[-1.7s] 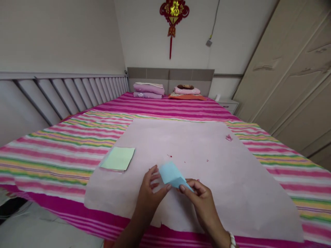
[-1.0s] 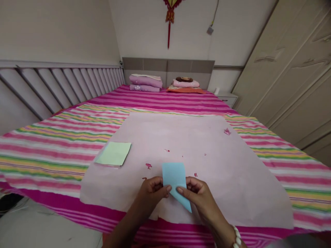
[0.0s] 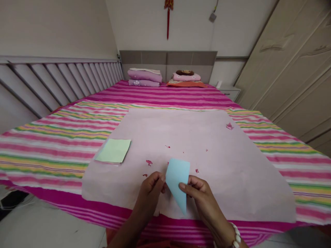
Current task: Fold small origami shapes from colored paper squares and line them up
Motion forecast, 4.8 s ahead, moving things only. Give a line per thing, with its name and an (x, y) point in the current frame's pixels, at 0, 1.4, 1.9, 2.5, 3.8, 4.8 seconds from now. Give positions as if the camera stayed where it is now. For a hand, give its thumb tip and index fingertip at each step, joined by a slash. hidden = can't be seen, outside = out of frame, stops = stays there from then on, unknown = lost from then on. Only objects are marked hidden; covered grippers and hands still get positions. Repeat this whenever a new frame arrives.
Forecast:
left hand: (165, 176)/(165, 187) (169, 184)/(169, 181) (170, 188)/(173, 187) (169, 187)/(169, 188) (168, 185)/(161, 189) (170, 186)/(161, 187)
right hand: (180, 183)/(181, 188) (190, 191)/(188, 186) (190, 187)/(191, 189) (188, 185)/(193, 192) (184, 183)/(187, 190) (179, 181)/(181, 185)

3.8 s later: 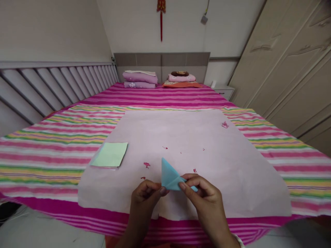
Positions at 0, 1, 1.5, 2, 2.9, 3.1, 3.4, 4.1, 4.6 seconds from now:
left hand: (166, 187)/(159, 192) (167, 188)/(159, 189) (174, 186)/(171, 194) (167, 186)/(169, 197) (175, 186)/(173, 193) (173, 180)/(173, 184) (172, 180)/(173, 185) (172, 182)/(172, 190) (170, 181)/(168, 190)
right hand: (181, 184)/(184, 190) (177, 182)/(178, 186) (176, 181)/(180, 189) (177, 179)/(181, 187) (173, 184)/(179, 188) (177, 181)/(177, 172) (166, 193)/(168, 192) (179, 187)/(180, 190) (197, 175)/(197, 179)

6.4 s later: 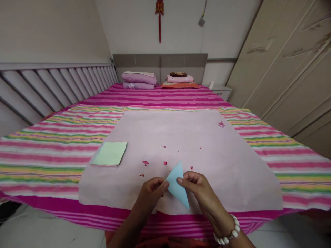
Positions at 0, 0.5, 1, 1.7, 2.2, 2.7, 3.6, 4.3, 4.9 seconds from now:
light blue origami paper: (177, 185) (178, 189) (176, 191) (178, 189) (178, 189) (179, 191) (178, 188) (175, 183) (170, 185)
left hand: (168, 181)/(168, 188) (170, 184)/(169, 193) (169, 185)/(168, 196) (171, 184)/(170, 191) (171, 185)/(170, 192) (172, 186)/(169, 195) (171, 185)/(169, 192) (177, 184)/(175, 173) (170, 181)/(174, 173)
right hand: (177, 178)/(183, 186) (183, 173)/(182, 185) (180, 179)/(179, 186) (181, 180)/(180, 176) (181, 178)/(180, 177) (181, 172)/(183, 180) (177, 183)/(180, 176) (178, 182)/(173, 168) (177, 184)/(167, 173)

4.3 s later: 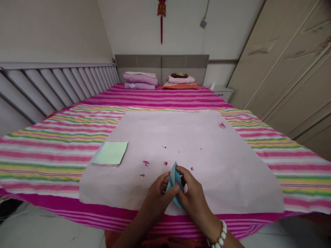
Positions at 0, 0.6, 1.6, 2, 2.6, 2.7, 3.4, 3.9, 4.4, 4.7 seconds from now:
light blue origami paper: (175, 183) (170, 185) (173, 195) (176, 197) (172, 204) (172, 204) (172, 200) (172, 197) (169, 199) (168, 197)
left hand: (177, 185)/(175, 173) (170, 181)/(175, 173) (168, 188)/(174, 177) (172, 204)/(174, 179) (170, 178)/(172, 182) (169, 178)/(171, 183) (173, 175)/(165, 185) (172, 177)/(169, 188) (170, 178)/(165, 186) (167, 178)/(165, 183)
right hand: (178, 182)/(173, 168) (178, 184)/(168, 173) (182, 187)/(172, 180) (186, 190)/(176, 184) (182, 193)/(170, 189) (182, 194)/(170, 189) (175, 191)/(168, 187) (179, 190)/(171, 186) (177, 193)/(166, 191) (177, 192)/(172, 189)

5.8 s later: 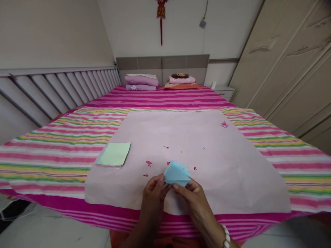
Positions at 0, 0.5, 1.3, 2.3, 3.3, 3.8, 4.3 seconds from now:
left hand: (165, 176)/(167, 180) (173, 184)/(170, 169) (170, 181)/(172, 182) (175, 184)/(165, 180) (171, 176)/(163, 179) (170, 176)/(159, 174) (175, 177)/(161, 164)
right hand: (175, 184)/(175, 180) (180, 183)/(182, 187) (189, 185)/(191, 185) (190, 180)/(195, 183) (181, 185)/(184, 184) (176, 187)/(183, 196) (174, 190)/(185, 200)

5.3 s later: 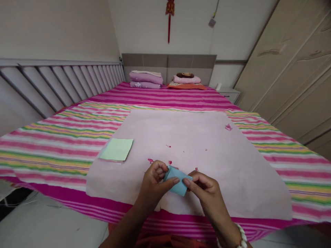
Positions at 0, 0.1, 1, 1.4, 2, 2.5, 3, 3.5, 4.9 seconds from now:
light blue origami paper: (178, 181) (179, 181) (179, 181) (179, 188) (179, 189) (179, 191) (178, 193) (182, 189) (186, 181)
left hand: (179, 179)/(166, 173) (179, 178)/(167, 173) (175, 176)/(172, 172) (176, 178)/(176, 178) (179, 180)/(182, 181) (179, 180)/(177, 178) (179, 180)/(179, 178) (183, 191)/(176, 176) (185, 199)/(181, 184)
right hand: (185, 180)/(188, 190) (186, 180)/(189, 190) (187, 182)/(188, 184) (185, 185)/(185, 183) (183, 182)/(186, 186) (182, 181)/(185, 178) (176, 187)/(182, 189) (181, 182)/(186, 188) (187, 175)/(190, 181)

